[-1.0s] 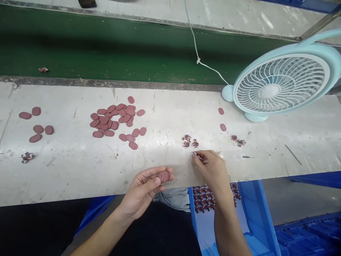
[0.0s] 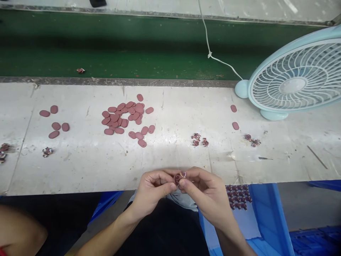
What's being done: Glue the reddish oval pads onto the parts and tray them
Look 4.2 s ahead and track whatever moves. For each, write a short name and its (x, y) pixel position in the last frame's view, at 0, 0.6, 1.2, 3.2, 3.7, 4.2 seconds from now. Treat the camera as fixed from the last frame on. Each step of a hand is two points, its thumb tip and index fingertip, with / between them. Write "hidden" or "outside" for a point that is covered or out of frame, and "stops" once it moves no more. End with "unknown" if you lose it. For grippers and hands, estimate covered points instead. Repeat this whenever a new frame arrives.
blue plastic tray: (253, 220) (253, 220) (253, 220) (253, 220) outside outside
reddish oval pad: (177, 179) (179, 174) (238, 194) hidden hidden hidden
small maroon part with metal ring: (182, 177) (185, 172) (245, 198) hidden hidden hidden
reddish oval pad: hidden hidden hidden (168, 169) (179, 173) (171, 177)
reddish oval pad: (152, 129) (152, 129) (153, 128) (166, 145) stops
left hand: (177, 185)/(174, 187) (179, 181)/(179, 176) (155, 150)/(153, 129) (169, 174)/(168, 158) (180, 182)/(181, 167) (171, 182)/(171, 169)
right hand: (181, 182)/(180, 178) (187, 173)/(184, 170) (247, 198)/(245, 194) unknown

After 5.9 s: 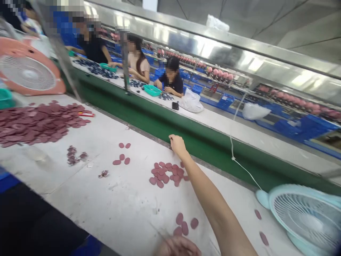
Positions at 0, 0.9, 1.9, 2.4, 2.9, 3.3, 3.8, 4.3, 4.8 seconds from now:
left hand: (189, 250)/(195, 246) outside/(197, 255) outside outside outside outside outside outside outside
right hand: (167, 140)/(169, 137) outside/(218, 239) outside outside outside outside outside outside outside

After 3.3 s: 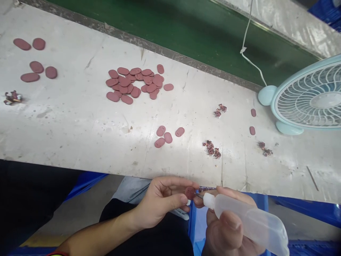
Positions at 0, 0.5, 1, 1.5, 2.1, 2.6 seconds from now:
translucent glue bottle: (248, 222) (248, 225) (252, 230) (259, 186) (263, 165) (263, 165)
reddish oval pad: (190, 192) (190, 192) (190, 193) (189, 193) (183, 189) (192, 193)
small maroon part with metal ring: (217, 153) (217, 153) (217, 153) (217, 153) (220, 155) (199, 197)
left hand: (190, 199)/(196, 186) (190, 199)/(195, 185) (190, 198)/(194, 184) (187, 197)/(190, 184) (180, 190)/(183, 179) (189, 200)/(188, 186)
right hand: (228, 206)/(224, 191) (228, 209)/(222, 192) (231, 220)/(223, 196) (275, 177)/(262, 162) (220, 156)/(220, 153) (199, 204)/(200, 198)

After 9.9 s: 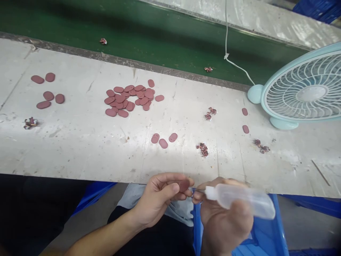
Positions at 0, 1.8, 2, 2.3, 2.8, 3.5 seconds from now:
reddish oval pad: (182, 186) hidden (157, 151) (159, 150) (182, 187) (196, 191)
small maroon part with metal ring: hidden hidden hidden (139, 51) (192, 191) (201, 191)

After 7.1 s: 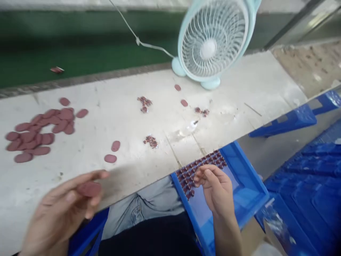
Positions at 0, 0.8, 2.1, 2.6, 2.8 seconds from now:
translucent glue bottle: (183, 132) (183, 132) (183, 132) (171, 144) (145, 185)
reddish oval pad: (90, 188) (51, 199) (59, 198) (87, 207) (95, 210)
left hand: (83, 196)/(89, 180) (57, 200)/(82, 181) (64, 197)/(84, 179) (94, 205)/(105, 188) (104, 206)/(114, 189)
right hand: (203, 170)/(199, 169) (52, 67)/(57, 60) (188, 132)/(174, 126) (177, 137)/(164, 138) (137, 186)/(136, 174)

